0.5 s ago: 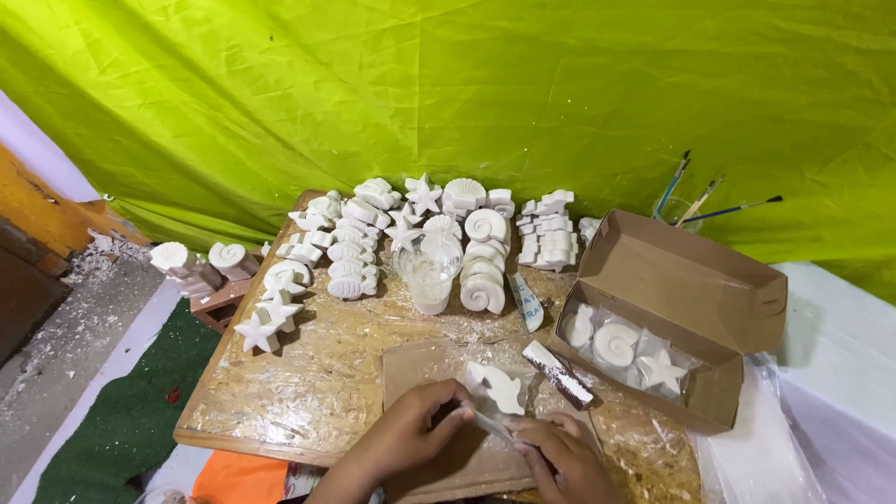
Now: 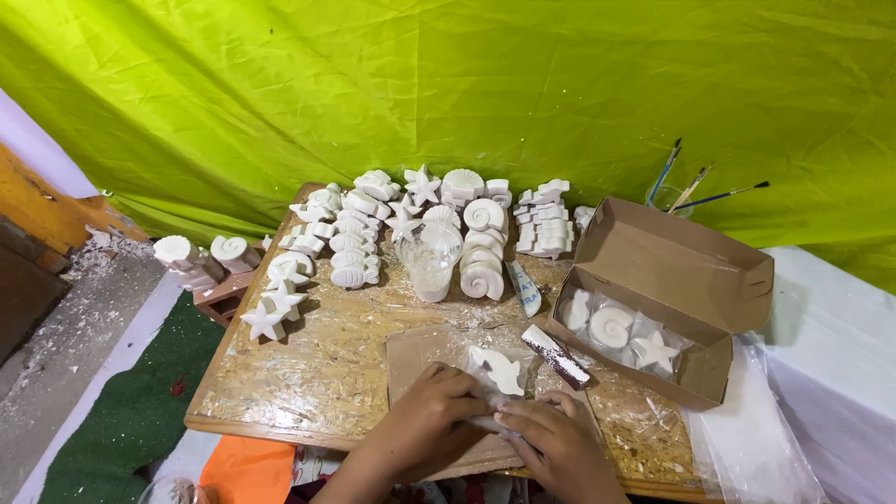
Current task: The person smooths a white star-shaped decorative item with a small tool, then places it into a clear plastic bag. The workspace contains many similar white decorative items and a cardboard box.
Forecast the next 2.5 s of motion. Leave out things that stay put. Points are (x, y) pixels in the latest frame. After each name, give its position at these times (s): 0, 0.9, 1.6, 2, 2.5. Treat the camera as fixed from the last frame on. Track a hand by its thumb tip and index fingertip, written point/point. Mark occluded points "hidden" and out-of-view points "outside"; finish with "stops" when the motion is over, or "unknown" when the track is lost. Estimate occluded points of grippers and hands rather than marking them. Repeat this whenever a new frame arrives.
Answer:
left hand: (486, 429)/(485, 423) (477, 409)/(478, 397) (462, 393)/(472, 382) (490, 419)/(483, 392) (467, 391)/(473, 382)
right hand: (506, 439)/(498, 421) (527, 405)/(527, 395) (513, 413)/(505, 394) (521, 408)/(516, 393) (499, 423)/(507, 385)

